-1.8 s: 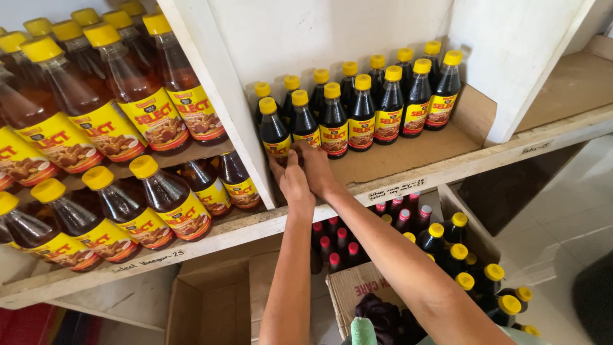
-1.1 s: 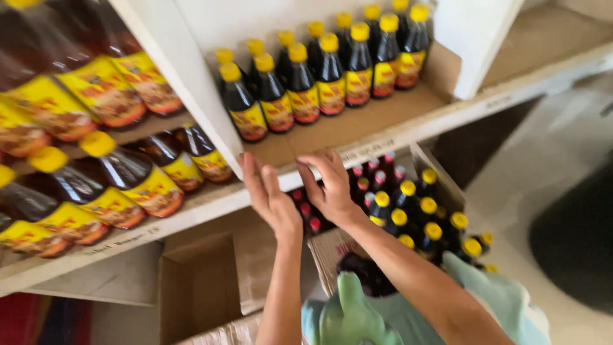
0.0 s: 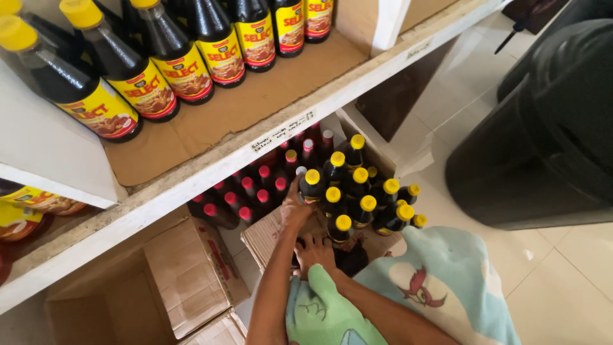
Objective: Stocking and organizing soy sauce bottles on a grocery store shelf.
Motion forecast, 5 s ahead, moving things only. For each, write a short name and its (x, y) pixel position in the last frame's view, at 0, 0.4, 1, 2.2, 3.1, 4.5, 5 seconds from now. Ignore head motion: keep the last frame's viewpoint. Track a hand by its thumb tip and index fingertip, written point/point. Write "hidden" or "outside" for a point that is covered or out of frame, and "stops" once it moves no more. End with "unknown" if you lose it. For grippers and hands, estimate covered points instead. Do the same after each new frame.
yellow-capped soy sauce bottle: (311, 189) (289, 197) (246, 243) (266, 241) (240, 226) (221, 245) (236, 236)
dark purple cloth: (347, 257) (336, 259) (247, 242) (260, 221) (239, 236) (292, 261) (305, 279)
left hand: (313, 202)/(299, 172) (304, 208)/(283, 191) (263, 261)/(247, 248) (279, 264)/(257, 237) (262, 250)/(229, 230) (251, 255)/(214, 235) (252, 274)/(214, 225)
right hand: (295, 273)/(297, 246) (289, 260)/(294, 254) (254, 253)/(258, 242) (269, 213)/(267, 198) (253, 248)/(248, 240) (284, 238)/(295, 245) (271, 270)/(252, 231)

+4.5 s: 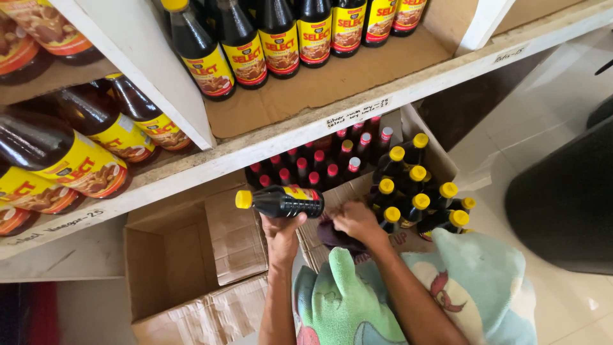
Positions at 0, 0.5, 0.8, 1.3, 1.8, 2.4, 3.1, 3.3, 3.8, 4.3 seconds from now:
yellow-capped soy sauce bottle: (285, 201) (304, 193) (305, 186) (307, 192) (305, 200) (279, 146) (225, 101) (218, 98) (213, 94) (207, 89)
dark purple cloth: (337, 235) (345, 252) stops
left hand: (306, 217)/(278, 193) (312, 228)/(286, 181) (314, 214)/(280, 177) (291, 210)/(279, 180) (281, 208)/(294, 178) (233, 157)/(213, 124) (197, 158)/(199, 130) (196, 161)/(199, 135) (196, 159)/(202, 135) (196, 135)/(207, 114)
right hand: (331, 215)/(340, 223) (325, 232)/(312, 196) (313, 235)/(318, 195) (316, 240)/(319, 186) (314, 249)/(330, 184) (277, 198)/(286, 130) (231, 142)/(222, 81) (227, 135)/(221, 78) (224, 129)/(218, 72) (224, 128)/(220, 78)

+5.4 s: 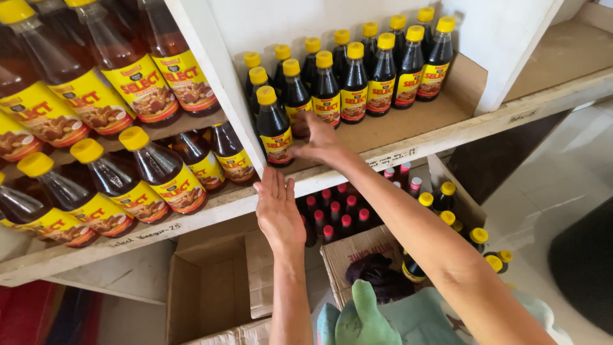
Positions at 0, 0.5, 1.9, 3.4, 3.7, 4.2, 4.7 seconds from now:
yellow-capped soy sauce bottle: (414, 267) (414, 267) (341, 225) (349, 237) (357, 232) (345, 228) (347, 227)
dark purple cloth: (375, 278) (375, 278) (378, 248) (370, 220) (367, 220) (355, 217) (340, 222)
left hand: (254, 188)/(268, 169) (313, 205)/(321, 204) (351, 231)/(337, 218) (352, 243)/(349, 236) (355, 247)/(346, 220) (354, 242)/(333, 225) (356, 244)/(339, 227)
right hand: (289, 152)/(296, 114) (376, 215)/(370, 231) (386, 236)/(385, 228) (383, 203)/(375, 199) (368, 211)/(359, 211) (343, 231)/(348, 210) (349, 241)/(352, 237)

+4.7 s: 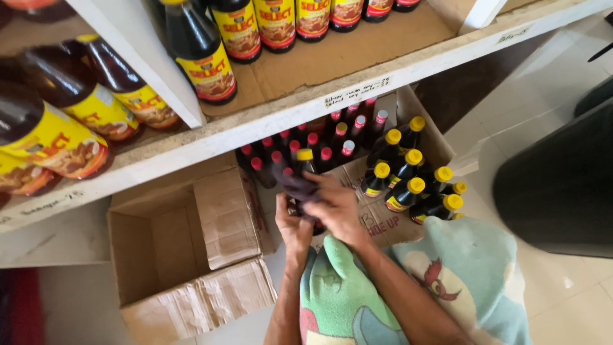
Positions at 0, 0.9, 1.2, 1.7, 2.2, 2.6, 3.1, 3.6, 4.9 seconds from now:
yellow-capped soy sauce bottle: (306, 190) (292, 175) (282, 180) (304, 185) (313, 181) (314, 104) (265, 47) (256, 41) (255, 55)
dark purple cloth: (298, 186) (324, 212) (340, 214) (365, 243) stops
left hand: (317, 205)/(298, 188) (311, 184)/(275, 165) (296, 188)/(267, 172) (304, 212)/(298, 170) (306, 219)/(308, 151) (290, 161)/(241, 102) (254, 110)/(189, 88) (254, 109)/(204, 84) (256, 109)/(206, 87)
right hand: (308, 206)/(312, 202) (337, 180)/(322, 179) (329, 184)/(334, 204) (321, 227)/(316, 182) (316, 228)/(314, 170) (297, 159)/(316, 99) (252, 98)/(276, 47) (246, 87)/(270, 41) (257, 91)/(281, 33)

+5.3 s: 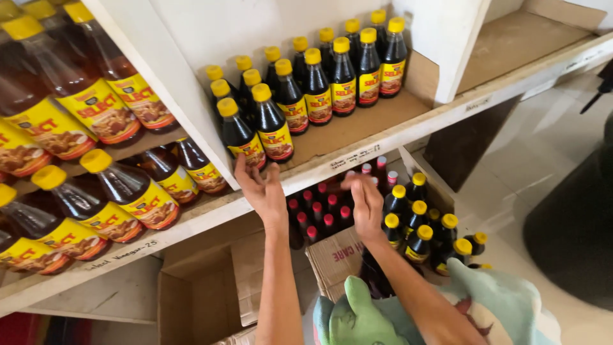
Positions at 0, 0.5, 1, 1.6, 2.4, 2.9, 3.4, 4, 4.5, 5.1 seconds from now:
yellow-capped soy sauce bottle: (391, 232) (391, 232) (391, 232) (366, 222) (340, 236) (339, 247) (342, 234) (341, 234) (344, 231) (328, 226)
dark purple cloth: (377, 274) (377, 274) (401, 262) (397, 258) (349, 218) (353, 224) (353, 227) (349, 215) (353, 217) (348, 215)
left hand: (274, 165)/(242, 155) (320, 191)/(297, 177) (385, 238)/(372, 208) (381, 229)/(364, 214) (341, 241)/(337, 223) (333, 247)/(343, 239) (345, 234)/(336, 219) (354, 240)/(344, 226) (353, 243)/(331, 215) (341, 237)/(313, 213)
right hand: (355, 183)/(347, 185) (349, 251)/(355, 243) (358, 273)/(371, 251) (362, 254)/(370, 247) (340, 231)/(335, 223) (352, 212)/(333, 213) (358, 206)/(345, 214) (350, 208)/(346, 221) (352, 208)/(348, 221) (347, 222)/(342, 215)

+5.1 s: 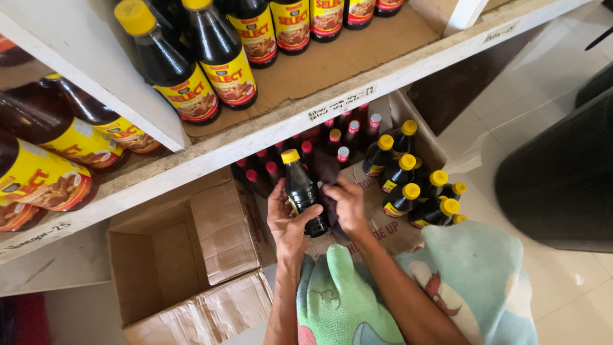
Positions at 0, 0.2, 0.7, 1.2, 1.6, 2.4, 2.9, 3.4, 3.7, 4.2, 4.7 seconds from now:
yellow-capped soy sauce bottle: (304, 194) (302, 190) (303, 184) (295, 186) (319, 178) (298, 153) (312, 109) (287, 56) (273, 53) (268, 47) (265, 51)
dark purple cloth: (328, 180) (323, 176) (328, 214) (355, 245) stops
left hand: (319, 209)/(285, 180) (319, 205)/(291, 175) (326, 200)/(289, 176) (316, 196)/(278, 179) (322, 207)/(292, 169) (334, 167)/(285, 139) (312, 149)/(256, 85) (265, 123)/(243, 98) (266, 125)/(252, 100) (268, 127)/(256, 105) (269, 124)/(260, 99)
right hand: (327, 189)/(321, 180) (326, 184)/(321, 178) (340, 186)/(322, 188) (331, 216)/(333, 190) (325, 215)/(326, 177) (313, 194)/(335, 142) (301, 145)/(330, 69) (274, 107)/(299, 45) (261, 100)/(280, 39) (265, 93)/(280, 42) (274, 88)/(278, 45)

